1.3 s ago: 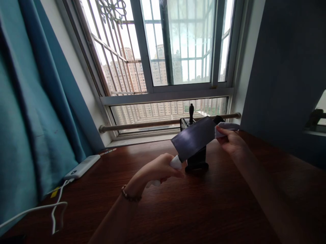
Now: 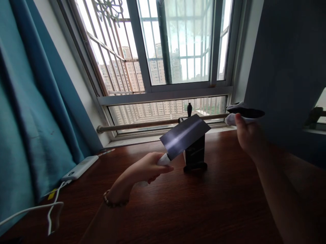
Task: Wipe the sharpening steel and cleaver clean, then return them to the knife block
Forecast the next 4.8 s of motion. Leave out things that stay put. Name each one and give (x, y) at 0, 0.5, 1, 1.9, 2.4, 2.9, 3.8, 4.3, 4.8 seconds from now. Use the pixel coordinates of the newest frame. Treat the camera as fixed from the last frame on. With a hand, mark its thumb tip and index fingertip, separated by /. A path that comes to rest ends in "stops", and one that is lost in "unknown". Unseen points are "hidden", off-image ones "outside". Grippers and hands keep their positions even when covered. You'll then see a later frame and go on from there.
cleaver with white-wrapped handle: (180, 140) (196, 167) (182, 188) (186, 193) (201, 180) (204, 183) (184, 200) (187, 196) (182, 197)
black and white cloth: (244, 114) (183, 197) (197, 185) (200, 185) (189, 199) (188, 202) (194, 192) (203, 185) (194, 194)
left hand: (175, 169)/(166, 169) (184, 216)/(184, 215) (179, 226)/(179, 223) (185, 230)/(184, 226) (183, 231)/(184, 228) (182, 236)/(185, 228) (183, 234)/(182, 231) (183, 233)/(182, 230) (182, 232)/(181, 228)
right hand: (235, 117)/(232, 127) (188, 228)/(181, 195) (195, 215)/(193, 186) (196, 205)/(198, 182) (192, 241)/(186, 201) outside/(185, 205) (194, 222)/(190, 194) (195, 208)/(199, 185) (193, 225)/(190, 196)

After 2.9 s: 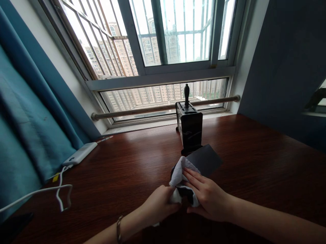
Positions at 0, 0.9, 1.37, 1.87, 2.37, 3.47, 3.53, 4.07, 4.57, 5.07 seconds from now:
cleaver with white-wrapped handle: (199, 163) (180, 178) (183, 174) (178, 175) (200, 163) (186, 170) (177, 184) (183, 170) (188, 177) (193, 158)
black and white cloth: (183, 179) (189, 171) (198, 164) (189, 172) (180, 177) (216, 143) (212, 144) (211, 152) (223, 140) (183, 180)
left hand: (177, 207)/(180, 200) (178, 205)/(178, 203) (179, 205)/(178, 202) (178, 204)/(177, 200) (178, 207)/(180, 199) (173, 208)/(167, 204) (168, 207)/(163, 206) (165, 178)/(171, 195) (179, 195)/(175, 192) (181, 194)/(177, 195)
right hand: (186, 213)/(180, 182) (188, 196)/(186, 172) (189, 184)/(195, 164) (187, 198)/(186, 174) (185, 209)/(178, 180) (220, 138)/(220, 148) (219, 139)/(216, 146) (208, 147)/(206, 148) (222, 140)/(222, 144) (191, 218)/(181, 192)

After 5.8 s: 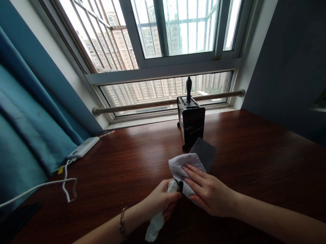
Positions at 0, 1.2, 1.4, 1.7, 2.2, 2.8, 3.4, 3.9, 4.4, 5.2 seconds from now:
cleaver with white-wrapped handle: (201, 156) (208, 167) (194, 189) (194, 182) (194, 181) (187, 171) (186, 169) (184, 167) (195, 154) (192, 156)
black and white cloth: (186, 170) (183, 182) (191, 169) (202, 148) (213, 151) (214, 151) (209, 165) (206, 242) (180, 175) (182, 177)
left hand: (183, 195)/(179, 192) (183, 205)/(184, 196) (184, 204)/(182, 198) (184, 202)/(181, 195) (183, 198)/(180, 194) (181, 191)/(175, 187) (182, 191)/(175, 188) (181, 188)/(175, 188) (177, 202)/(179, 190) (182, 195)/(176, 201)
right hand: (192, 195)/(183, 178) (193, 197)/(182, 187) (196, 179)/(186, 171) (204, 155)/(198, 149) (208, 146)/(205, 144) (209, 146)/(207, 143) (204, 156)/(204, 156) outside/(195, 242) (192, 195)/(181, 187) (191, 198)/(184, 193)

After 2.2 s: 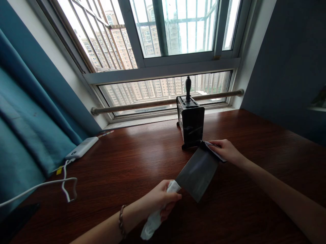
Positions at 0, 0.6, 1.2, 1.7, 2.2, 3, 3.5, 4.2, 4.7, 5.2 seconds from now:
cleaver with white-wrapped handle: (193, 180) (187, 170) (185, 168) (183, 166) (195, 153) (192, 155) (181, 168) (193, 174) (193, 172) (187, 164)
black and white cloth: (212, 150) (213, 150) (208, 164) (206, 240) (180, 174) (182, 176) (191, 165) (193, 201) (194, 201) hidden
left hand: (182, 197)/(179, 193) (181, 190)/(175, 187) (181, 190)/(175, 187) (180, 187)/(174, 187) (177, 201)/(179, 189) (181, 195)/(176, 200) (178, 193)/(173, 190) (181, 204)/(176, 199) (184, 202)/(178, 198) (176, 194)/(171, 189)
right hand: (207, 145)/(204, 144) (208, 145)/(207, 143) (204, 155)/(203, 155) outside/(195, 240) (191, 194)/(180, 186) (191, 197)/(184, 193) (205, 176)/(198, 174) (198, 170)/(189, 175) (196, 176)/(185, 184) unknown

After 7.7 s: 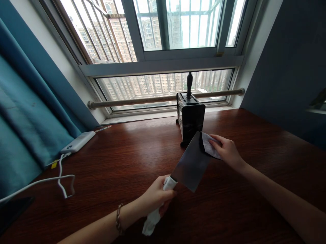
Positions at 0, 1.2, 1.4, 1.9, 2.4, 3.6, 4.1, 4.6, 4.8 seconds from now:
cleaver with white-wrapped handle: (189, 170) (183, 160) (183, 159) (178, 166) (196, 148) (201, 151) (190, 177) (189, 172) (188, 169)
black and white cloth: (208, 145) (191, 174) (188, 194) (199, 153) (177, 167) (176, 168) (196, 139) (206, 138) (211, 138)
right hand: (210, 140)/(208, 137) (192, 172)/(189, 168) (190, 193)/(186, 187) (214, 158)/(208, 153) (192, 180)/(181, 172) (192, 178)/(180, 173) (206, 147)/(199, 138) (209, 141)/(206, 138) (211, 139)/(208, 137)

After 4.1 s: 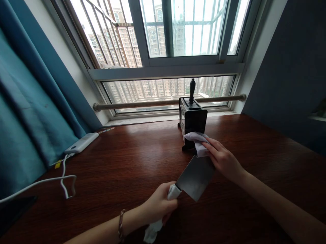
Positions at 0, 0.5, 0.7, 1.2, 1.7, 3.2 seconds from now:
cleaver with white-wrapped handle: (192, 182) (191, 176) (190, 173) (185, 166) (183, 164) (191, 180)
black and white cloth: (198, 143) (209, 142) (213, 142) (203, 161) (194, 189) (214, 149)
left hand: (177, 205)/(181, 196) (178, 202)/(179, 195) (178, 200)/(179, 194) (177, 195)/(175, 190) (177, 191)/(174, 187) (177, 204)/(178, 190)
right hand: (209, 151)/(202, 143) (211, 145)/(208, 142) (213, 143)/(210, 141) (202, 158)/(200, 157) (193, 180)/(189, 178) (213, 150)/(209, 147)

